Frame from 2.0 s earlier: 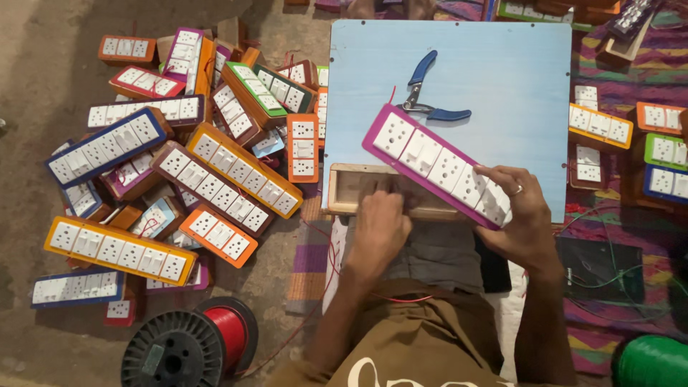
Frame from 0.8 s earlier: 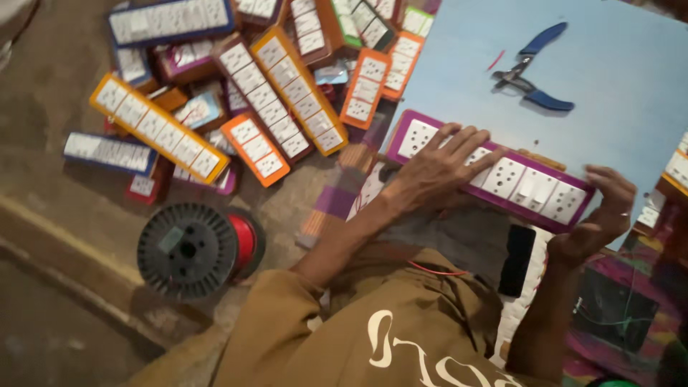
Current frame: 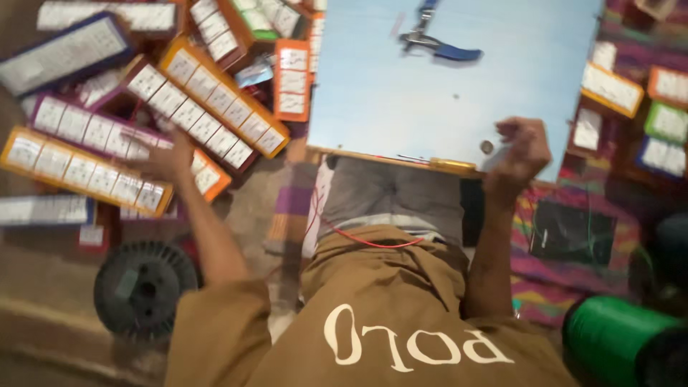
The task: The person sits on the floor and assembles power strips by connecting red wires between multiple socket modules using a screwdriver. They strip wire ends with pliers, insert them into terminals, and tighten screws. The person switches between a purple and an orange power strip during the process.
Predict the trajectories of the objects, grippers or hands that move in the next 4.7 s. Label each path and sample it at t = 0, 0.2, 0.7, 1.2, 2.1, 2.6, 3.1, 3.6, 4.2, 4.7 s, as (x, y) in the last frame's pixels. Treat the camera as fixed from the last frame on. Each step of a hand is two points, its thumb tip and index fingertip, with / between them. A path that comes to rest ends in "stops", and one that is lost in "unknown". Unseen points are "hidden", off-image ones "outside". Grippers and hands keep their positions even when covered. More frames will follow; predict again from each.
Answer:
purple power strip: (102, 131) (110, 139) (83, 167) stops
yellow-orange power strip: (609, 89) (609, 89) (591, 72) (610, 59) (425, 130) (427, 144) (410, 151) (420, 141) (409, 136) (407, 145)
blue-handled wire stripper pliers: (430, 37) (430, 37) (430, 37) (430, 37) (430, 37) (430, 37) (430, 37) (430, 37) (430, 37) (381, 42)
yellow-handled screwdriver: (441, 164) (441, 164) (441, 164) (470, 165) (439, 116) stops
long red wire: (339, 231) (339, 231) (339, 231) (339, 231) (339, 231) (339, 231) (339, 231) (339, 231) (339, 231) (310, 242)
left hand: (160, 124)/(121, 141) (175, 130)/(134, 132) (382, 158)/(382, 122) (467, 182)/(476, 115) (389, 115)/(372, 84) (366, 147)/(351, 107) (276, 151)/(285, 92) (329, 125)/(313, 100) (334, 118)/(315, 105) (384, 262)/(378, 249)
right hand: (530, 119)/(501, 122) (581, 105)/(546, 109) (539, 89)/(579, 32) (574, 57)/(600, 50) (396, 166)/(417, 102) (462, 194)/(495, 119) (362, 182)/(342, 102) (478, 177)/(526, 108) (491, 137)/(495, 114) (486, 65)/(490, 62)

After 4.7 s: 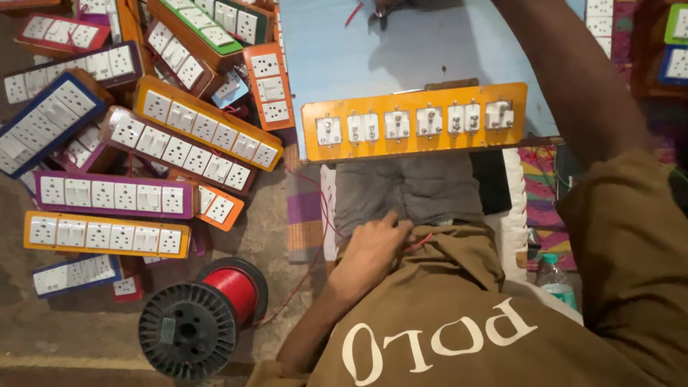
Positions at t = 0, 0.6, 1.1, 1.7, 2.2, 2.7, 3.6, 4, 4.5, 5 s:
blue-handled wire stripper pliers: (387, 6) (650, 78) (438, 178) (457, 182) (494, 181) (459, 173) (471, 184) (489, 180) (514, 184) (489, 198)
long red wire: (335, 231) (327, 197) (337, 212) (334, 209) (323, 230) (326, 211) (323, 226) (323, 225) (367, 216) (364, 201)
left hand: (413, 243)/(406, 231) (397, 194)/(409, 190) (410, 152)/(405, 128) (422, 160)/(394, 134) (490, 183)/(461, 180) (432, 170)/(405, 190) (424, 168)/(427, 165) (446, 173)/(448, 171) (468, 167)/(471, 163) (456, 180)/(422, 201)
right hand: (509, 12)/(515, 8) (652, 70)/(576, 80) (420, 190)/(421, 148) (438, 186)/(444, 139) (472, 186)/(477, 161) (457, 198)/(434, 155) (445, 183)/(461, 133) (461, 172)/(480, 139) (484, 179)/(505, 141) (472, 224)/(455, 188)

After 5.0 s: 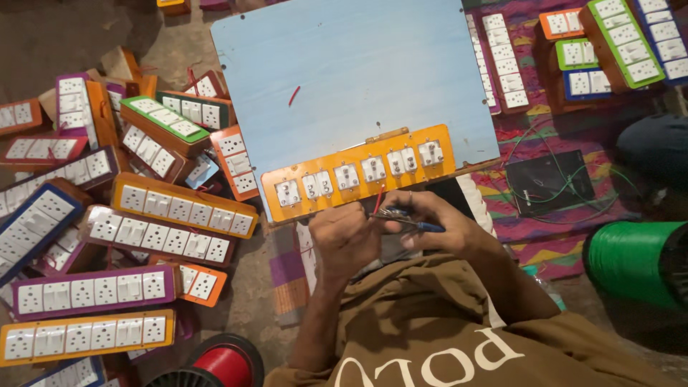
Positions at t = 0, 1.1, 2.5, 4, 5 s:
blue-handled wire stripper pliers: (409, 220) (347, 81) stops
yellow-handled screwdriver: (378, 138) (378, 138) (378, 138) (378, 138) (353, 128)
long red wire: (304, 249) (264, 278) (267, 272) (250, 270) (266, 271)
left hand: (379, 212)/(354, 237) (325, 193)/(340, 201) (370, 203)/(374, 189) (327, 214)/(331, 193) (344, 194)/(349, 191)
right hand: (405, 246)/(384, 219) (350, 179)/(337, 154) (382, 165)/(395, 168) (388, 187)/(387, 173) (360, 128)/(355, 123)

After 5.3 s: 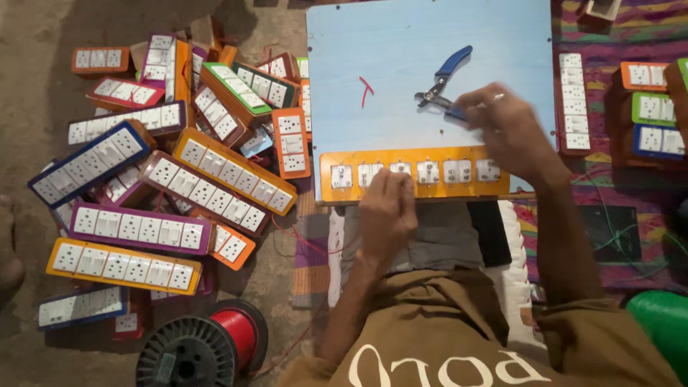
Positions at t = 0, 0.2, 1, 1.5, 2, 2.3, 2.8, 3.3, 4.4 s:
yellow-handled screwdriver: (478, 108) (558, 126) (485, 158) (481, 160) (522, 157) (515, 150) (509, 160) (493, 177) (527, 171)
long red wire: (328, 252) (344, 246) (321, 240) (311, 250) (311, 253) (317, 253) (320, 257) (316, 258) (348, 256)
left hand: (409, 176)/(406, 178) (403, 177)/(400, 182) (465, 162)/(447, 163) (466, 166)/(448, 168) (452, 161)/(439, 158) (454, 162)/(435, 165) (460, 159)/(443, 161) (466, 177)/(449, 171) (417, 183)/(416, 173)
right hand: (468, 117)/(463, 106) (535, 131)/(565, 106) (477, 156)/(501, 153) (487, 157)/(498, 151) (561, 140)/(543, 142) (544, 144)/(526, 142) (516, 152)/(506, 143) (470, 163)/(474, 146) (494, 162)/(504, 165)

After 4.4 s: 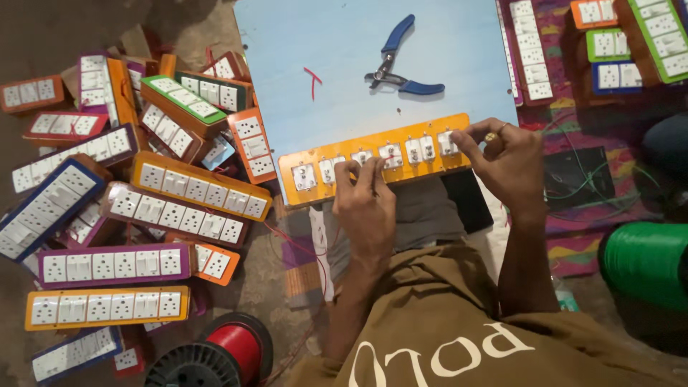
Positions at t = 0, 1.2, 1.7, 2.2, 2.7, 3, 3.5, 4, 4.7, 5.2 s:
blue-handled wire stripper pliers: (393, 70) (393, 70) (393, 70) (393, 70) (393, 70) (393, 70) (393, 70) (393, 70) (393, 70) (440, 83)
yellow-handled screwdriver: (489, 140) (437, 151) (432, 151) (475, 128) (451, 137) (449, 143) (438, 143) (448, 145) (369, 119) (371, 131)
left hand: (380, 169)/(376, 159) (392, 163)/(385, 156) (395, 161)/(389, 154) (411, 163)/(408, 153) (425, 160)/(410, 153) (433, 147)/(403, 149) (433, 149)/(402, 151) (430, 150)/(402, 153) (442, 144)/(404, 147) (434, 143)/(393, 144)
right hand: (455, 135)/(467, 136) (420, 156)/(423, 146) (420, 153)/(425, 144) (478, 126)/(482, 104) (464, 126)/(478, 113) (460, 142)/(463, 132) (454, 133)/(455, 115) (449, 140)/(453, 124) (401, 101)/(408, 84) (458, 59)/(463, 75)

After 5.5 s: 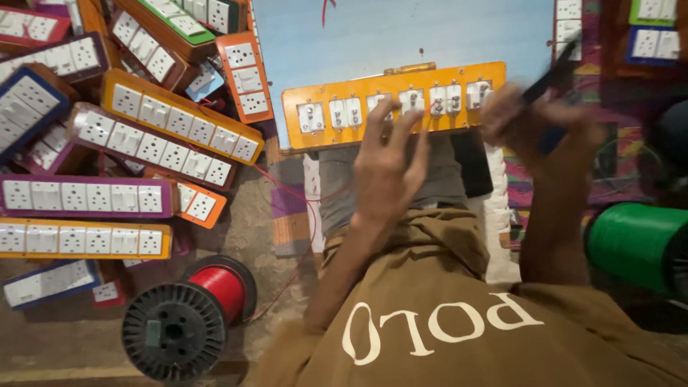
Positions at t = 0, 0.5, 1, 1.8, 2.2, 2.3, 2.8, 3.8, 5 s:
blue-handled wire stripper pliers: (543, 97) (344, 154) (370, 180) (469, 138) (488, 104) (490, 106) (487, 106) (511, 116) outside
long red wire: (317, 200) (254, 206) (270, 212) (322, 225) (325, 173) (326, 174) (329, 176) (338, 188) (336, 192)
short red wire length: hidden hidden (399, 127) (411, 120) (411, 55) (411, 56) (408, 69) (444, 96) (434, 108)
left hand: (427, 136)/(416, 116) (327, 126)/(316, 117) (343, 154)/(339, 144) (399, 136)/(388, 132) (459, 84)/(426, 73) (459, 85)/(428, 72) (453, 86)/(422, 83) (466, 92)/(435, 94) (470, 91)/(469, 79)
right hand: (544, 102)/(500, 110) (338, 161)/(323, 168) (359, 187)/(359, 156) (443, 149)/(455, 122) (473, 115)/(485, 78) (474, 111)/(486, 85) (470, 113)/(487, 93) (485, 136)/(492, 97) (516, 52)/(498, 54)

